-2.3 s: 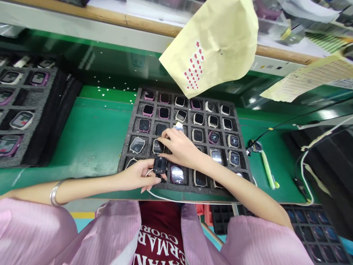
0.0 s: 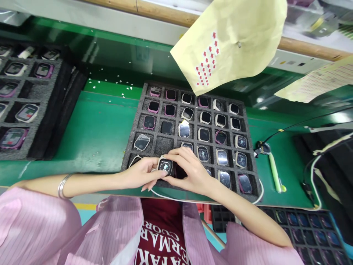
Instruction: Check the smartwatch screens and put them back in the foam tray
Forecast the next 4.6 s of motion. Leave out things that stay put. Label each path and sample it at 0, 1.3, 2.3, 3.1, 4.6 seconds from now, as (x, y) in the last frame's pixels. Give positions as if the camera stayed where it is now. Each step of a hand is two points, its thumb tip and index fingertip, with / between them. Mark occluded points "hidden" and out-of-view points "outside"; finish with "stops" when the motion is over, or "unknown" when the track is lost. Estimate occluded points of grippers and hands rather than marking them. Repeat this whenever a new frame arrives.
cream smartwatch: (165, 167) (162, 145) (165, 142) stops
cream smartwatch: (142, 142) (142, 142) (159, 172) (160, 168) (143, 135)
left hand: (168, 172)/(162, 175) (158, 195)/(164, 187) (162, 187)/(162, 178) (163, 173)/(162, 169) (168, 210)/(170, 188)
right hand: (164, 175)/(163, 158) (162, 150)/(159, 137) (163, 180)/(158, 166) (161, 176)/(160, 159) (143, 143)/(144, 132)

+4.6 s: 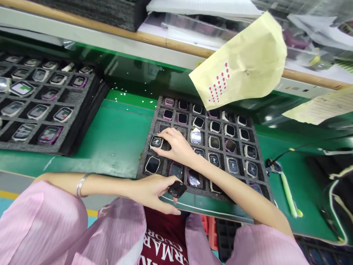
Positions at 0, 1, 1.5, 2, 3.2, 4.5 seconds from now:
black charging dock with white cable: (177, 189) (178, 223) (171, 173) hidden hidden hidden
cream smartwatch: (153, 165) (148, 167) (185, 158) (170, 168) (173, 171) (172, 170)
left hand: (179, 217)/(180, 196) (176, 253)/(177, 235) (177, 194)/(177, 176) (178, 175)/(172, 175) (178, 177)/(168, 179) (177, 174)/(175, 173)
right hand: (155, 150)/(158, 140) (148, 172)/(156, 163) (183, 164)/(184, 154) (168, 178)/(168, 162) (169, 186)/(171, 164) (168, 180)/(169, 160)

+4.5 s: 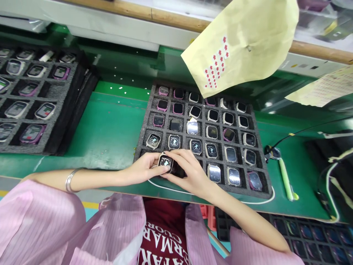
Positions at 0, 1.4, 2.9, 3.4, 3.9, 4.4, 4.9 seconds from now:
black charging dock with white cable: hidden hidden hidden hidden (169, 196) (171, 172) hidden
cream smartwatch: (165, 163) (166, 165) (165, 169) (167, 167) (162, 156) (152, 157) (152, 157)
purple smartwatch: hidden hidden hidden hidden hidden (175, 157) (172, 169)
left hand: (172, 167)/(171, 166) (172, 172)/(170, 169) (168, 174)/(167, 168) (171, 172)/(169, 167) (172, 219)/(170, 198) (172, 193)/(175, 173) (176, 191)/(177, 170)
right hand: (164, 173)/(164, 153) (166, 171)/(165, 157) (172, 171)/(164, 160) (165, 179)/(164, 156) (160, 163)/(159, 148) (176, 165)/(172, 156) (175, 178)/(173, 161)

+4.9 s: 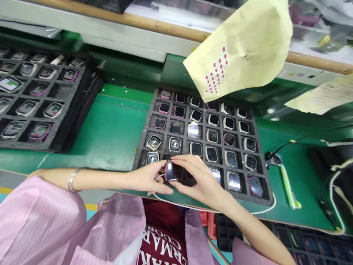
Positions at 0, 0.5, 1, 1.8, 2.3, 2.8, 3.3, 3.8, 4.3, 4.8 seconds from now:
black charging dock with white cable: hidden hidden hidden hidden hidden hidden (172, 195) (184, 172) hidden hidden
purple smartwatch: hidden hidden hidden hidden hidden hidden (194, 171) (209, 168) (184, 175) (184, 177)
left hand: (176, 192)/(177, 172) (175, 181)/(174, 174) (174, 183)/(174, 177) (175, 183)/(172, 179) (176, 183)/(172, 178) (178, 183)/(177, 175) (173, 219)/(173, 203) (187, 193)/(185, 176) (190, 183)/(186, 176) (190, 185)/(187, 180)
right hand: (175, 180)/(173, 163) (170, 180)/(168, 165) (169, 184)/(169, 166) (169, 184)/(169, 165) (169, 184)/(169, 166) (170, 184)/(170, 166) (186, 176)/(183, 162) (202, 174)/(202, 162) (184, 181)/(183, 167) (181, 185)/(184, 169)

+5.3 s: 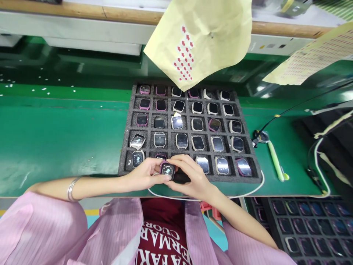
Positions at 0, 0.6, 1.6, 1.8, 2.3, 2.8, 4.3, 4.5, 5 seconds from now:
black charging dock with white cable: hidden hidden (167, 172) (176, 172) (189, 167) (189, 166) hidden (174, 158) (175, 163)
purple smartwatch: (167, 171) (168, 172) (182, 164) (185, 164) hidden hidden hidden hidden hidden
cream smartwatch: (202, 164) (202, 164) (204, 166) (205, 166) (208, 164) (206, 166) (202, 170) (198, 177) (197, 179)
left hand: (173, 178)/(173, 173) (174, 179)/(174, 173) (176, 189)/(172, 175) (183, 189)/(182, 176) (198, 183)/(191, 172) (200, 188)/(194, 173) (193, 178)/(186, 154) (196, 174)/(189, 159) (193, 177)/(186, 166)
right hand: (167, 178)/(167, 162) (167, 179)/(167, 163) (184, 174)/(182, 157) (203, 172)/(200, 160) (205, 170)/(205, 159) (203, 173)/(203, 158) (207, 170)/(197, 155) (206, 183)/(197, 160) (202, 192)/(197, 165)

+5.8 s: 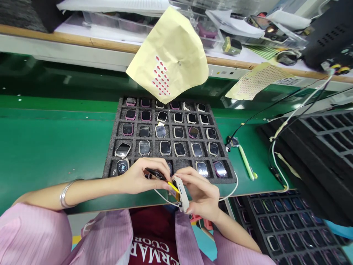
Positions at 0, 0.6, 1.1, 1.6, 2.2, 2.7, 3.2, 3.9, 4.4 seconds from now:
black charging dock with white cable: (154, 174) (157, 169) (160, 164) (162, 165) hidden hidden hidden (185, 163) (188, 164)
cream smartwatch: (181, 194) (173, 197) (178, 170) (169, 169) (164, 168) (164, 170) (165, 170) hidden hidden
left hand: (171, 188)/(172, 184) (171, 194)/(166, 174) (174, 172)/(166, 161) (169, 177)/(173, 173) (173, 172)/(169, 173) (170, 174)/(169, 176) (172, 175)/(170, 173) (191, 188)/(184, 181) (195, 180)/(189, 177)
right hand: (185, 213)/(178, 177) (178, 216)/(171, 181) (187, 170)/(174, 163) (171, 178)/(170, 159) (165, 175)/(162, 160) (164, 180)/(164, 160) (163, 182)/(163, 161) unknown

